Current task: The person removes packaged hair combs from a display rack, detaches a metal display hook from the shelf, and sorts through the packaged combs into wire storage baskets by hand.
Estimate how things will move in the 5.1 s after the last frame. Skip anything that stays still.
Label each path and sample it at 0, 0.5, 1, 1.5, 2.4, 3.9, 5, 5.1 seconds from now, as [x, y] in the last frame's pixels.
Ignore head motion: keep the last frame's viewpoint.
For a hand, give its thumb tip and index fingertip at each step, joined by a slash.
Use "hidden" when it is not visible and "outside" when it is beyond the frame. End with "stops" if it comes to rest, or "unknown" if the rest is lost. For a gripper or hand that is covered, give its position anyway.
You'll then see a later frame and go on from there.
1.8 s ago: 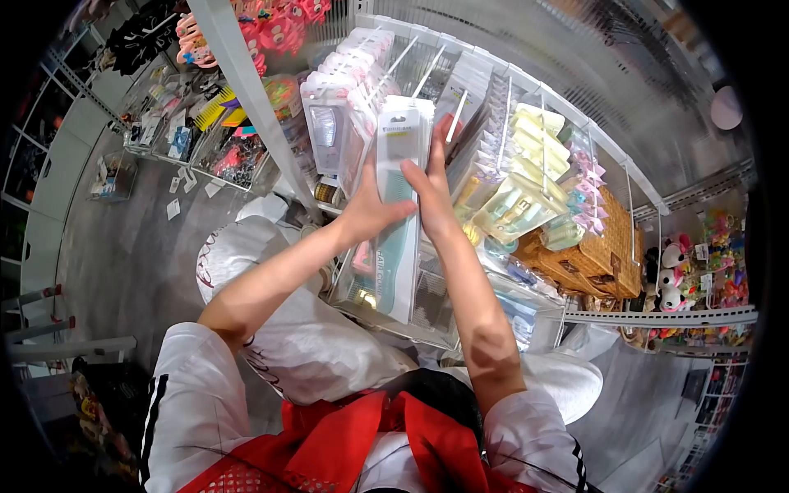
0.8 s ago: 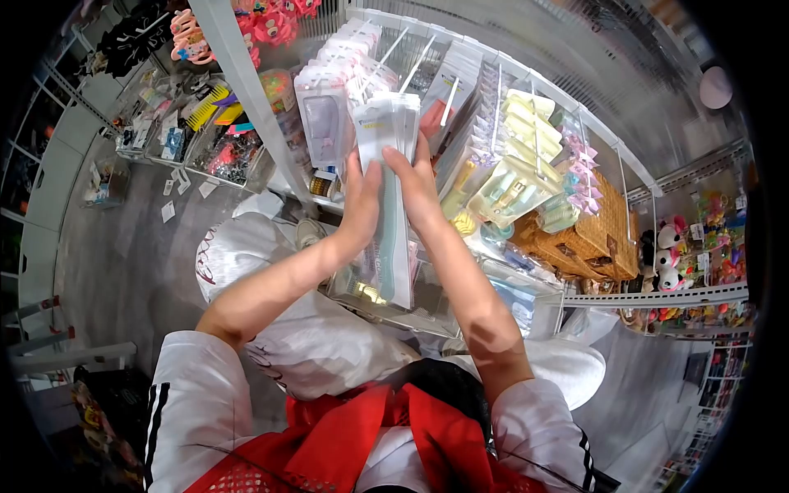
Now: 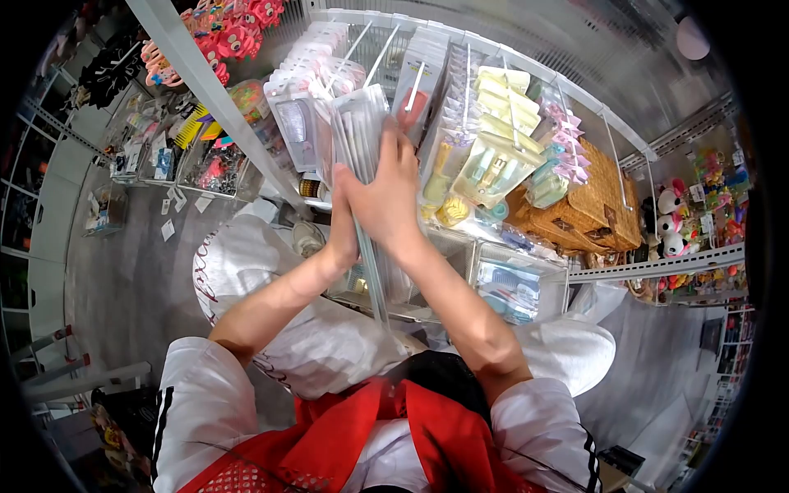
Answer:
stack of packaged combs: [370, 197] [371, 195] [392, 251] [417, 292] [400, 265] [353, 271] [354, 294] [352, 289]
packaged blue comb: hidden hidden hidden hidden hidden [399, 253] [399, 293] [400, 286]
right hand: [340, 172]/[395, 121] [347, 191]/[397, 136] [392, 200]/[402, 176] [430, 269]/[428, 260] [419, 269]/[429, 245] [392, 240]/[382, 227] [396, 305]/[391, 279] [406, 298]/[398, 275]

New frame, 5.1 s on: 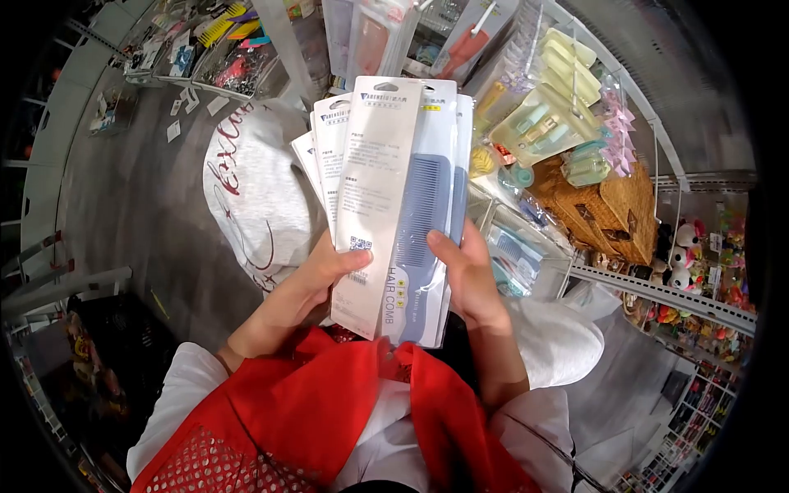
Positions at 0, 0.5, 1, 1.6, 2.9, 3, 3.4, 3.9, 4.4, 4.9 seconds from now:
stack of packaged combs: [367, 207] [297, 175] [280, 202] [318, 218] [355, 226] [357, 226] [353, 218] [334, 144] [350, 135] [373, 123]
packaged blue comb: [424, 216] [519, 161] [445, 227] [417, 237] [445, 229] [446, 228] [480, 200] [455, 77] [439, 74] outside
left hand: [376, 252]/[389, 208] [280, 220]/[328, 171] [238, 231]/[314, 164] [269, 236]/[362, 206] [316, 231]/[377, 213] [315, 230]/[378, 213] [303, 229]/[376, 205] [280, 160]/[366, 132] [305, 161]/[380, 141] [324, 160]/[391, 150]
right hand: [428, 232]/[423, 204] [499, 185]/[490, 143] [427, 281]/[404, 230] [399, 293]/[383, 249] [465, 156]/[467, 139] [468, 159]/[467, 139] [520, 129]/[524, 125] [491, 33]/[485, 27] [476, 28]/[471, 34] outside

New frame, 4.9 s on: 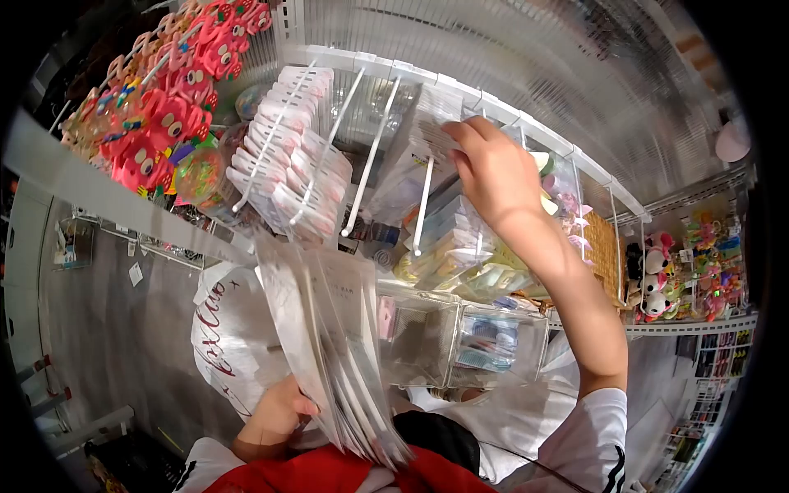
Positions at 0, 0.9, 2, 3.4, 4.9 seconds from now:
stack of packaged combs: [335, 351] [324, 325] [353, 353] [201, 358] [231, 342]
bunch of packaged blue combs: hidden hidden [412, 360] [391, 332] [395, 326]
left hand: [308, 413]/[358, 366] [301, 379]/[356, 331] [366, 383]/[354, 342] [195, 387]/[202, 345] [222, 371]/[233, 333]
right hand: [460, 149]/[457, 139] [383, 271]/[377, 260] [403, 367]/[389, 333] [409, 374]/[356, 351] [412, 347]/[362, 314]

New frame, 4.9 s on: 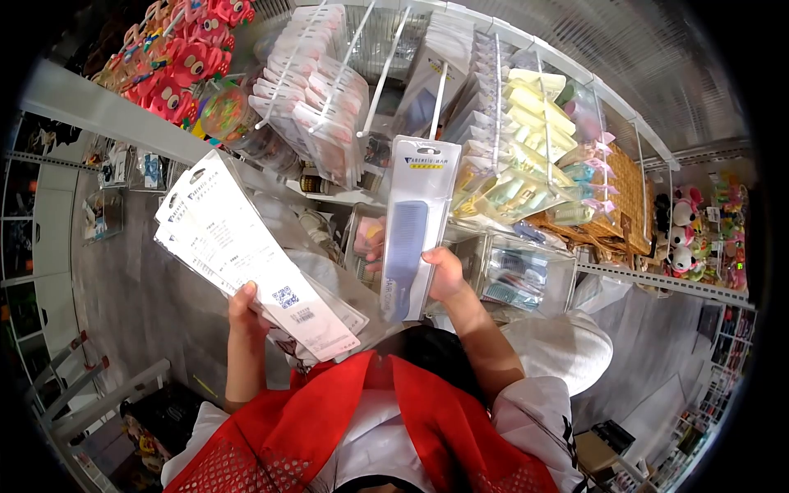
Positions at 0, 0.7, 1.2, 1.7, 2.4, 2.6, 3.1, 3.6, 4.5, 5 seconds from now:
stack of packaged combs: [256, 259] [259, 263] [296, 233] [293, 215] [294, 194] [296, 193] [330, 197] [352, 248] [350, 255] [306, 243]
bunch of packaged blue combs: [413, 230] [421, 219] [410, 168] [410, 184] [405, 148] [413, 119] [416, 110] stops
left hand: [247, 285]/[260, 251] [252, 296]/[269, 257] [292, 272]/[309, 218] [289, 256]/[313, 206] [290, 224]/[312, 188] [290, 220]/[312, 187] [333, 230]/[332, 181] [378, 284]/[368, 241] [368, 263]/[364, 226] [319, 248]/[310, 218]
right hand: [431, 253]/[383, 223] [430, 237]/[386, 205] [401, 192]/[389, 170] [413, 198]/[409, 195] [449, 108]/[432, 106] [444, 88]/[446, 88] [396, 245]/[429, 190] [370, 252]/[392, 190] [430, 219]/[391, 218] [417, 243]/[400, 212]

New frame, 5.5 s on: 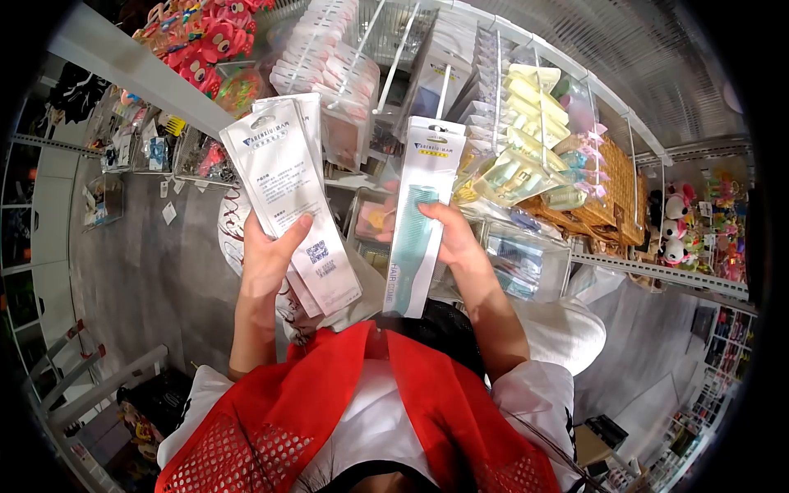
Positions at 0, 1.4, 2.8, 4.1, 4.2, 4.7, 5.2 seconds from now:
stack of packaged combs: [293, 207] [327, 200] [394, 240] [305, 178] [313, 175] [378, 143] [378, 147]
packaged teal comb: [420, 218] [420, 106] [420, 106] hidden hidden hidden hidden
left hand: [307, 216]/[296, 192] [341, 216]/[323, 191] [414, 258]/[405, 214] [340, 208]/[346, 190] [346, 202]/[352, 181] [395, 185]/[403, 166] [391, 191]/[397, 169]
right hand: [427, 202]/[390, 187] [398, 165]/[414, 148] [399, 200]/[432, 157] [421, 181]/[425, 166] [422, 173]/[422, 162] [437, 159]/[423, 165] [437, 158]/[423, 181]

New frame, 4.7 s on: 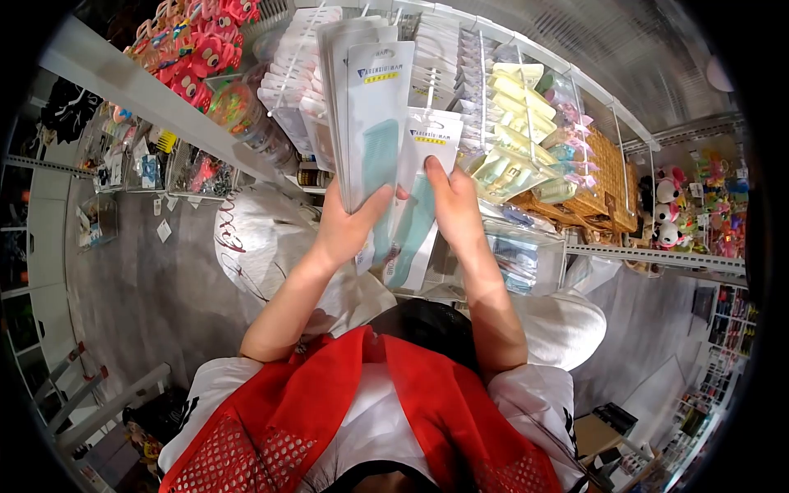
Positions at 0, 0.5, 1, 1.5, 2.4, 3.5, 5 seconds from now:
stack of packaged combs: [370, 148] [370, 153] [380, 145] [357, 184] [406, 185] [415, 172] [419, 166]
bunch of packaged teal combs: [417, 201] [413, 209] [409, 201] [394, 209] [427, 188] [427, 173] [429, 164]
left hand: [389, 189]/[396, 169] [385, 195]/[390, 173] [383, 175]/[387, 160] [370, 223]/[377, 208] [412, 180]/[387, 142] [408, 151]/[400, 114] [423, 143]/[438, 126]
right hand: [428, 161]/[415, 168] [427, 160]/[415, 183] [438, 121]/[417, 149] [421, 159]/[402, 154] [438, 144]/[431, 146] [438, 142]/[429, 145] [448, 145]/[441, 130]

